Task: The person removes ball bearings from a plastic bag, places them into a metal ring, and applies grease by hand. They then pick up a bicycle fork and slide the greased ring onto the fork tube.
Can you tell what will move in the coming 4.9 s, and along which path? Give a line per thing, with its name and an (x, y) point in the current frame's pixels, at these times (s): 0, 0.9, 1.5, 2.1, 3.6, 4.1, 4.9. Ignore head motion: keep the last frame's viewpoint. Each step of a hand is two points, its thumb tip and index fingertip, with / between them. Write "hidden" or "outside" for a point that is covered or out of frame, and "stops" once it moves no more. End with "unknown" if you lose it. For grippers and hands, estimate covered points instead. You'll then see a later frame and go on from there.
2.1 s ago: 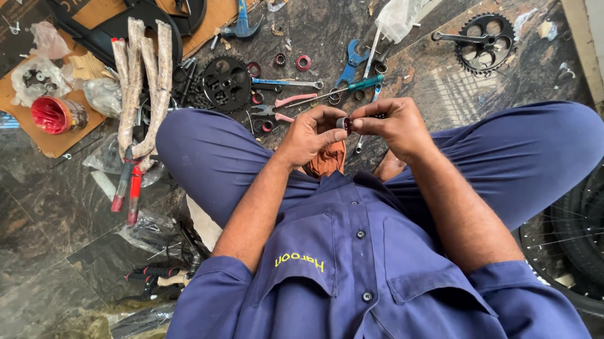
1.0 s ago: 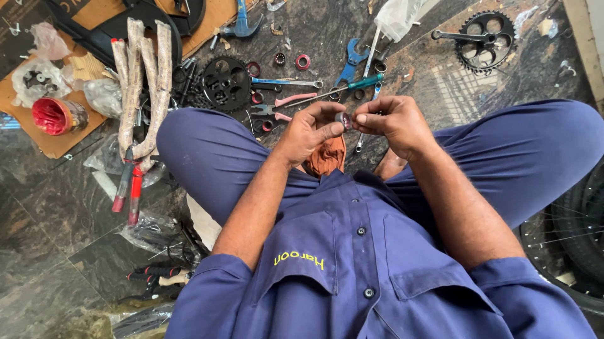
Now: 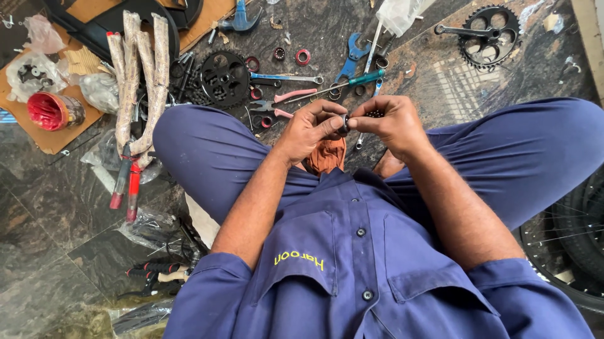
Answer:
metal bearing cup ring: (344, 122) (345, 119) (344, 120) (343, 122) (330, 57) (325, 65) (325, 65)
left hand: (338, 119)/(344, 112) (339, 120)/(344, 108) (337, 118)/(344, 109) (334, 115)/(342, 114) (328, 78)/(332, 59) (278, 72)/(273, 73) (262, 85)/(258, 86)
right hand: (352, 123)/(354, 117) (360, 118)/(354, 112) (354, 120)/(354, 115) (356, 123)/(354, 115) (339, 146)/(346, 151) (343, 163)/(340, 159) (343, 160)/(336, 157)

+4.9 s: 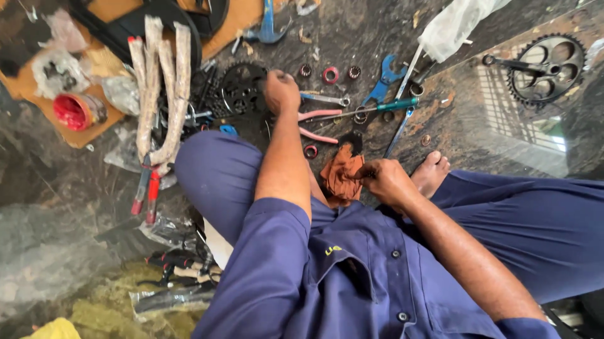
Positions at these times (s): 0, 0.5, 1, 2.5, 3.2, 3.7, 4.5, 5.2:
metal bearing cup ring: hidden hidden hidden (353, 182) (362, 192) stops
left hand: (287, 76)/(282, 75) (269, 62)/(261, 66) (295, 103)/(274, 97) (361, 181)/(363, 152) (365, 188)/(364, 164) (364, 190)/(366, 161) (363, 187)/(367, 162) (362, 184)/(370, 161)
right hand: (365, 180)/(358, 175) (361, 176)/(356, 172) (362, 177)/(355, 172) (390, 171)/(378, 161) (374, 179)/(378, 171) (391, 177)/(382, 168) (372, 180)/(380, 175) (384, 178)/(380, 168)

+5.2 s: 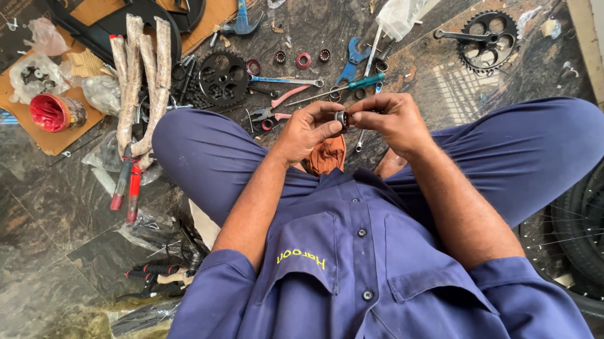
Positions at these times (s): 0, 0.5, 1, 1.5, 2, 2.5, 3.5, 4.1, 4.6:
left hand: (338, 126)/(343, 109) (338, 125)/(343, 110) (336, 130)/(340, 105) (336, 122)/(342, 106) (334, 121)/(337, 109) (337, 125)/(341, 104) (334, 119)/(341, 108) (331, 114)/(340, 112) (331, 121)/(339, 109)
right hand: (356, 117)/(352, 111) (348, 122)/(356, 116) (358, 113)/(358, 111) (355, 118)/(351, 112) (349, 121)/(351, 114) (360, 115)/(357, 111) (351, 121)/(351, 116) (357, 119)/(351, 113) (357, 117)/(364, 117)

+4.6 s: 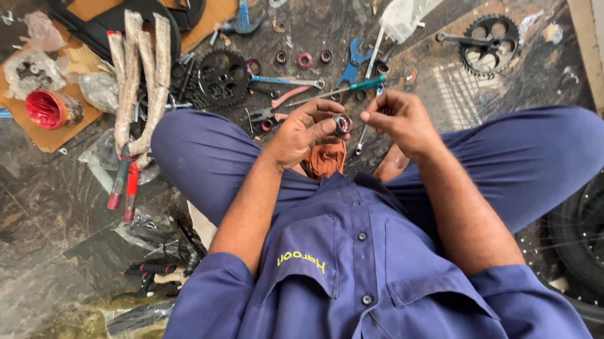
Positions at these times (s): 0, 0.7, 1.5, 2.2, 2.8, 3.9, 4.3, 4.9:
metal bearing cup ring: (342, 124) (305, 52) (297, 38) stops
metal bearing cup ring: (267, 125) (267, 125) (267, 125) (267, 125) hidden (287, 39) (314, 91) (338, 117)
left hand: (333, 123)/(341, 111) (313, 69)/(314, 56) (332, 54)/(327, 49) (435, 158)/(442, 135) (278, 117)/(254, 120) (299, 45)/(283, 35) (317, 106)/(308, 83) (338, 123)/(343, 106)
right hand: (359, 118)/(366, 118) (344, 154)/(354, 151) (345, 157)/(352, 154) (348, 169)/(344, 165) (331, 178)/(338, 173) (333, 162)/(333, 156) (339, 153)/(330, 148) (358, 116)/(353, 110)

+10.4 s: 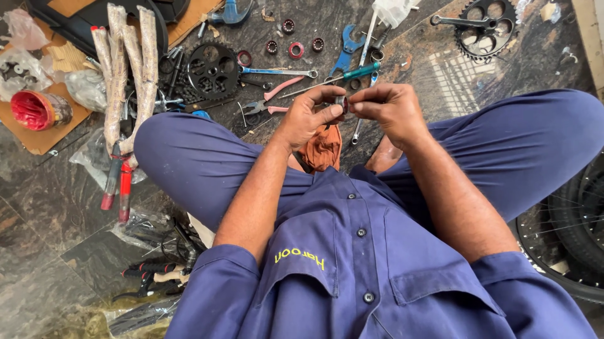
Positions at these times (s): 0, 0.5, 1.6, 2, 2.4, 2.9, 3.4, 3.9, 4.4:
left hand: (339, 108)/(344, 92) (338, 104)/(346, 93) (323, 87)/(341, 96) (330, 90)/(342, 103) (333, 92)/(346, 104) (334, 95)/(347, 101) (329, 92)/(346, 96) (290, 73)/(292, 70) (239, 75)/(230, 75)
right hand: (357, 105)/(354, 99) (355, 103)/(352, 99) (358, 113)/(352, 107) (349, 110)/(347, 100) (347, 106)/(351, 100) (346, 107)/(352, 99) (350, 106)/(353, 91) (344, 119)/(351, 101) (357, 127)/(359, 120)

